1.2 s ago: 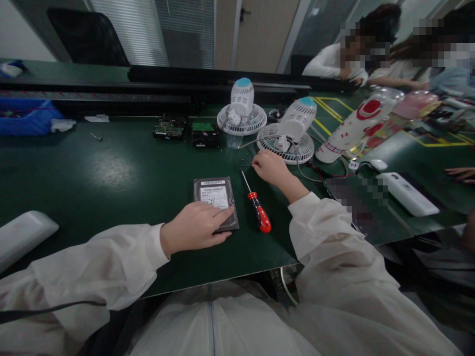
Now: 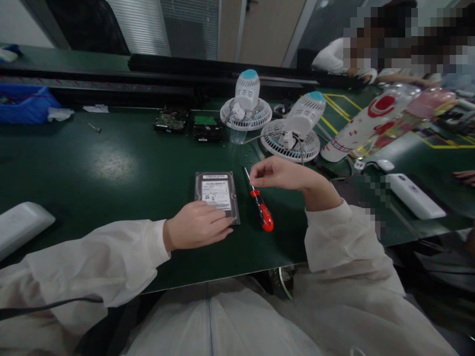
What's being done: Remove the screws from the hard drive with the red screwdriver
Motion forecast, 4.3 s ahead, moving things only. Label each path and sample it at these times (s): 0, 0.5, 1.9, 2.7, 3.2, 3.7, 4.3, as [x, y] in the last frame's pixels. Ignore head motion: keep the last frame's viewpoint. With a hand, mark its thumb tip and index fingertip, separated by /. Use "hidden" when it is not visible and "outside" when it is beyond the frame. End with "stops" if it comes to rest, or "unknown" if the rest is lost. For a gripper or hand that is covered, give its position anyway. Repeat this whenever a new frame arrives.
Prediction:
left hand: [232, 229]/[228, 223] [230, 226]/[231, 225] [229, 228]/[236, 227] stops
right hand: [248, 185]/[251, 186] [238, 219]/[242, 220] [238, 222]/[242, 222] [240, 224]/[240, 224] [240, 223]/[241, 225] [239, 223]/[241, 223] [250, 219]/[260, 202]

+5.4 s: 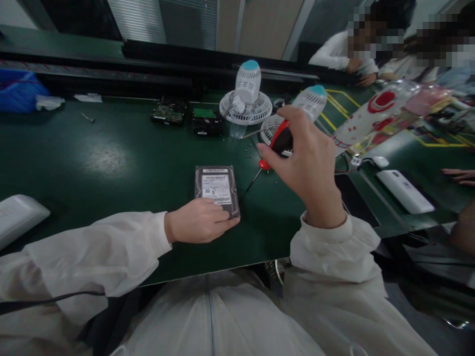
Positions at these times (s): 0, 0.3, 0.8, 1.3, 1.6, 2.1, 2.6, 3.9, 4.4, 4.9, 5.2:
red and black screwdriver: [273, 151] [297, 151] [291, 167] [283, 166] [278, 165] [267, 165] [266, 164] [270, 156] stops
right hand: [264, 145]/[274, 116] [289, 140]/[302, 115] [284, 160]/[299, 132] unknown

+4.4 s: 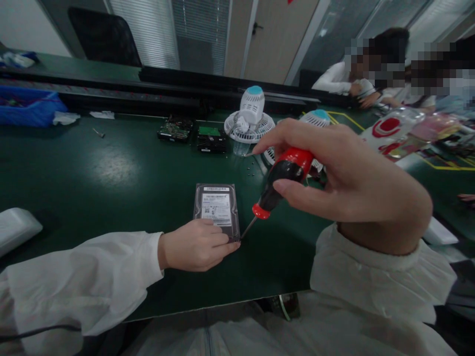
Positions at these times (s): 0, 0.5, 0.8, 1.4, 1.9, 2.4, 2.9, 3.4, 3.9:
right hand: [266, 186]/[256, 159] [265, 182]/[265, 163] [270, 186]/[263, 164] [268, 185]/[268, 165] [271, 186]/[268, 164] [269, 195]/[270, 169] [266, 192]/[270, 171] [274, 193]/[270, 173] [271, 195]/[263, 168]

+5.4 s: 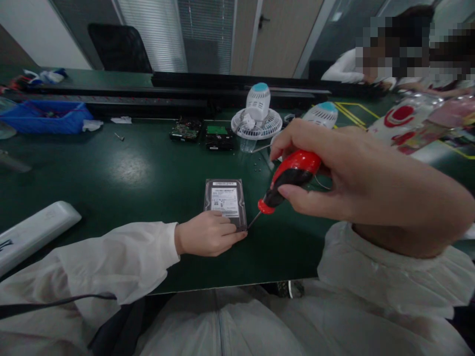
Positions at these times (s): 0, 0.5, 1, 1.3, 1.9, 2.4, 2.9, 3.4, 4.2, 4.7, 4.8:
right hand: [274, 186]/[273, 163] [273, 175]/[275, 163] [269, 182]/[278, 164] [275, 183]/[273, 160] [274, 175]/[280, 158] [281, 186]/[273, 156] [273, 194]/[278, 170] [285, 188]/[275, 169] [280, 179]/[259, 163] [273, 181]/[258, 152] [269, 175]/[262, 150]

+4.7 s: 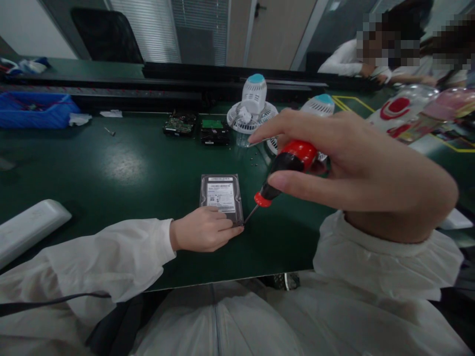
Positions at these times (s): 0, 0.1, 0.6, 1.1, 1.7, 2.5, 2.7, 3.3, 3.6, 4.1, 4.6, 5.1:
right hand: [269, 174]/[253, 145] [264, 168]/[258, 142] [271, 171]/[265, 146] [265, 172]/[263, 151] [272, 171]/[261, 159] [275, 178]/[260, 160] [269, 178]/[261, 162] [273, 172]/[258, 160] [269, 166]/[257, 151] [278, 175]/[259, 169] [263, 166]/[257, 150] [263, 176]/[251, 159]

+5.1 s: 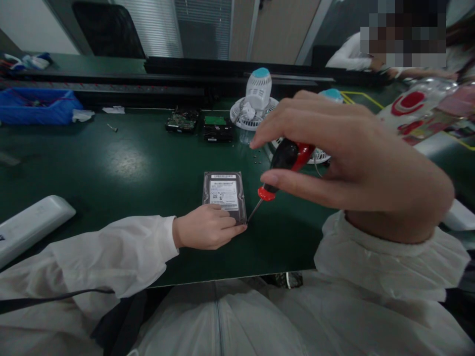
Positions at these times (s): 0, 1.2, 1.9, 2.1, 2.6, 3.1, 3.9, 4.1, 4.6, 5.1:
right hand: [269, 173]/[257, 156] [279, 176]/[253, 147] [279, 180]/[256, 153] [273, 172]/[258, 151] [272, 173]/[256, 151] [286, 172]/[264, 153] [269, 176]/[266, 158] [287, 173]/[264, 155] [282, 177]/[262, 161] [277, 179]/[255, 156]

